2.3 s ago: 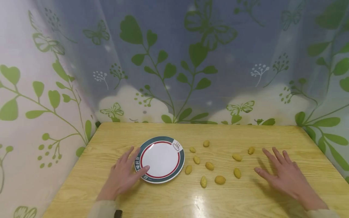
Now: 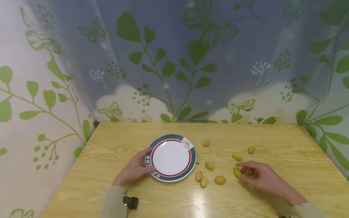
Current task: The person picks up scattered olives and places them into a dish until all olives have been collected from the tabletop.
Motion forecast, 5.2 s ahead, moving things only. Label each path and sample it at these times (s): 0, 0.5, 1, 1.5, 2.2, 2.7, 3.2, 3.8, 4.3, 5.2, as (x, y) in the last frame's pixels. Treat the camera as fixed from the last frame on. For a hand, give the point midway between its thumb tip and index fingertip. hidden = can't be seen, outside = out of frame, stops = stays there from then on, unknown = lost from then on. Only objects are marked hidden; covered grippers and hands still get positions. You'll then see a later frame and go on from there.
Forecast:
yellow-green oval olive: (237, 173) (237, 172) (238, 172) (238, 171) (228, 163) (219, 162) (210, 161) (200, 160) (194, 158) (180, 155)
right hand: (235, 169) (234, 169) (234, 170) (234, 168) (225, 160) (216, 160) (208, 159) (200, 158) (192, 157) (179, 155)

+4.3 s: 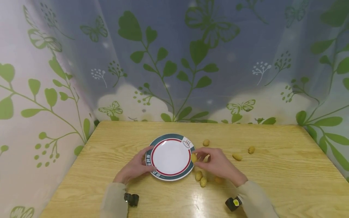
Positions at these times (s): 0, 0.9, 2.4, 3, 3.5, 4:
yellow-green oval olive: (194, 157) (180, 155) (174, 159) stops
right hand: (192, 156) (179, 154) (174, 158) (176, 155) (180, 155) (186, 155)

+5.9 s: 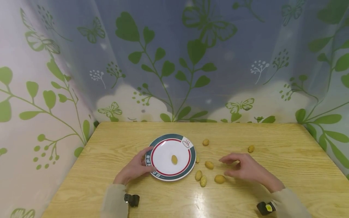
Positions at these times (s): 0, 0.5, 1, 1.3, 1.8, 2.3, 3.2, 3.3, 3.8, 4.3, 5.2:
plump golden olive: (220, 179) (220, 179) (219, 179) (220, 179) (220, 179) (220, 175) (213, 163) (211, 163) (203, 160) (195, 159) (184, 161)
right hand: (219, 164) (220, 170) (218, 174) (217, 175) (216, 175) (218, 171) (210, 161) (209, 160) (202, 159) (194, 158) (183, 160)

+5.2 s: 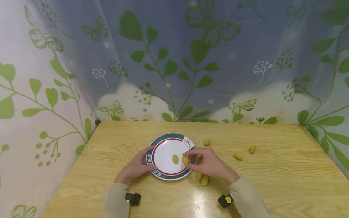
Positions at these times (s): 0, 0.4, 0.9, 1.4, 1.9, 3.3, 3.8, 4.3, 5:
plump golden olive: (185, 160) (182, 162) (180, 162) (181, 163) (179, 166) stops
right hand: (184, 159) (181, 160) (179, 161) (180, 161) (179, 163) (190, 155) (198, 153) (206, 153) (210, 160)

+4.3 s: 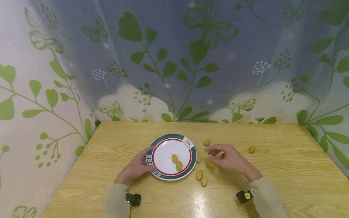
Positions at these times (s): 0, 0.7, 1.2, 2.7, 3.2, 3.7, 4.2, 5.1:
golden oval olive: (210, 165) (210, 165) (210, 165) (211, 157) (206, 155) (198, 155) (192, 156) (182, 157)
right hand: (206, 153) (210, 160) (208, 163) (209, 156) (204, 154) (198, 154) (190, 155) (180, 157)

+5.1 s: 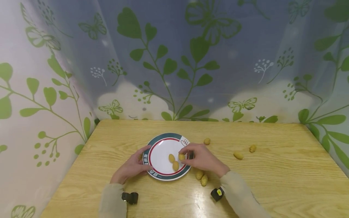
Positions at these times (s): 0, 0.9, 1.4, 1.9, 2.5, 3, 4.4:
right hand: (180, 156) (180, 157) (184, 154) (191, 153) (198, 154) stops

